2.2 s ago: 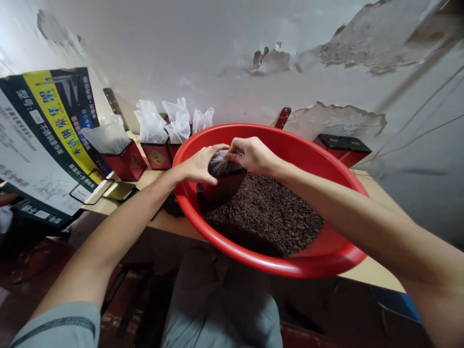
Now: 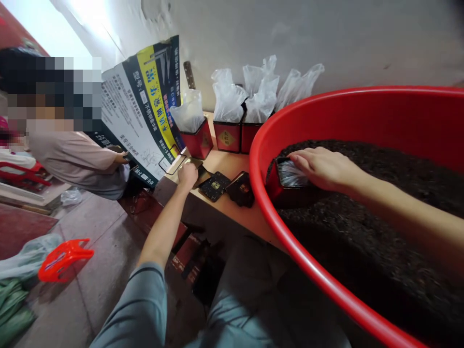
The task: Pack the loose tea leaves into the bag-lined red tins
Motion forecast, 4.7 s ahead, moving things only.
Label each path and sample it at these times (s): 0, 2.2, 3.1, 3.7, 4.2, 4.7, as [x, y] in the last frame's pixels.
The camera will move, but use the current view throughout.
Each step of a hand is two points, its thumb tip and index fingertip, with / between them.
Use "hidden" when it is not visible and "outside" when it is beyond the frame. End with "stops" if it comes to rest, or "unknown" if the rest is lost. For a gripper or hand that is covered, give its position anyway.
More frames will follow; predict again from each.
red tea tin: [294, 188] [302, 176] [303, 181] outside hidden hidden
black and gold tin lid: [196, 171] [315, 169] [314, 172] hidden hidden hidden
left hand: [196, 168]/[196, 170] [315, 195]/[319, 155] [307, 193]/[321, 146] unknown
right hand: [289, 158]/[288, 163] [322, 132]/[300, 143] [325, 136]/[312, 143] unknown

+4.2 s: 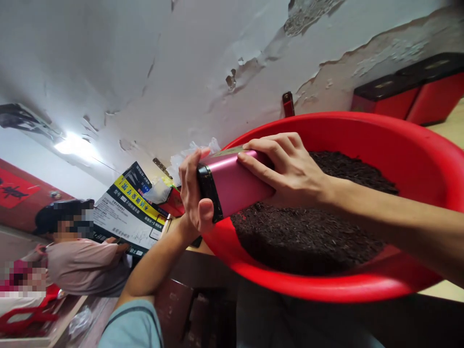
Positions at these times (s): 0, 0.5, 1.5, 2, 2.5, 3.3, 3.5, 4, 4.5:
red tea tin: [238, 183] [240, 175] [234, 179] [238, 173] [238, 172] [240, 174] [241, 173] [238, 177] [246, 163]
black and gold tin lid: [207, 192] [212, 182] [206, 199] [209, 183] [212, 180] [213, 180] [217, 183] [212, 188] [223, 142]
right hand: [251, 187]/[229, 153] [252, 181]/[233, 148] [248, 188]/[228, 177] [250, 184]/[231, 158] [251, 181]/[232, 155] [255, 179]/[230, 155] [262, 176]/[231, 162] [253, 185]/[226, 169] [251, 179]/[251, 125]

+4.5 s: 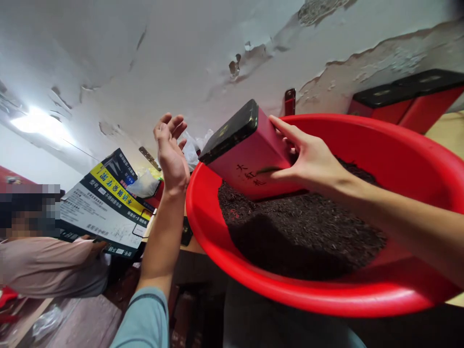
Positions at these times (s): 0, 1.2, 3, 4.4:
red tea tin: [254, 159] [255, 181] outside [462, 121]
black and gold tin lid: [229, 132] [233, 170] outside outside
left hand: [152, 120]/[175, 116] [229, 121]/[240, 99] outside unknown
right hand: [259, 178]/[264, 115] [254, 199]/[243, 146] outside [309, 157]/[276, 132]

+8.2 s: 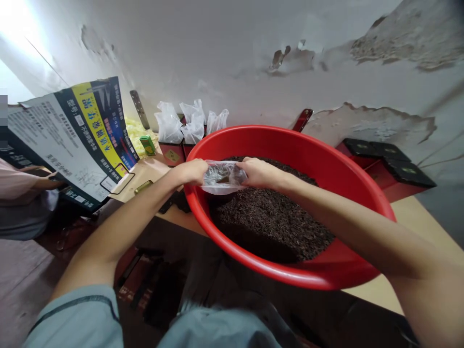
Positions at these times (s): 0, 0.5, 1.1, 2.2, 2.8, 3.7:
red tea tin: [223, 189] [223, 180] [228, 180] [239, 175] [246, 177] [234, 183]
clear plastic liner bag: [223, 177] [223, 172] [230, 172] [242, 168] [249, 170] [237, 177]
left hand: [200, 184]/[208, 179] [206, 184]/[217, 166] [215, 185]/[227, 166] [214, 183]/[220, 157] [225, 174]/[215, 162] unknown
right hand: [242, 184]/[237, 174] [233, 186]/[226, 168] [236, 184]/[230, 169] [242, 183]/[239, 179] [243, 184]/[241, 177] [243, 188]/[239, 185]

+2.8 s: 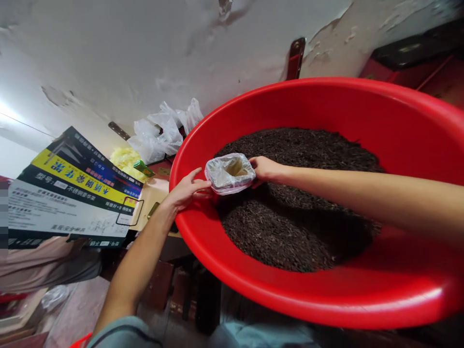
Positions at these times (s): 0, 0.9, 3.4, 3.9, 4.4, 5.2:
red tea tin: [231, 181] [225, 189] hidden hidden [218, 192] [221, 190]
clear plastic liner bag: [231, 173] [223, 182] hidden hidden [219, 187] [220, 181]
right hand: [242, 180]/[239, 172] [245, 183]/[239, 182] [287, 140]/[304, 136] [270, 150]/[277, 153] [270, 156]/[275, 154] [266, 165]/[271, 155]

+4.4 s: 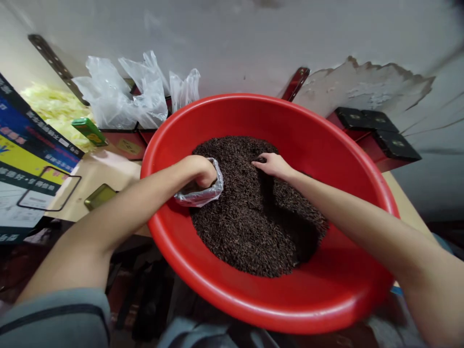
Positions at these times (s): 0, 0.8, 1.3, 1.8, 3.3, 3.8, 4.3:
clear plastic liner bag: [201, 183] [206, 176] [201, 171] [196, 177] stops
left hand: [202, 184]/[208, 186] [199, 158]/[206, 153] [187, 156]/[184, 149] unknown
right hand: [252, 162]/[255, 162] [249, 170]/[253, 162] [252, 174]/[257, 164] [239, 173]/[243, 158] [170, 155]/[178, 154] [156, 151]/[171, 151] [182, 143]/[183, 137]

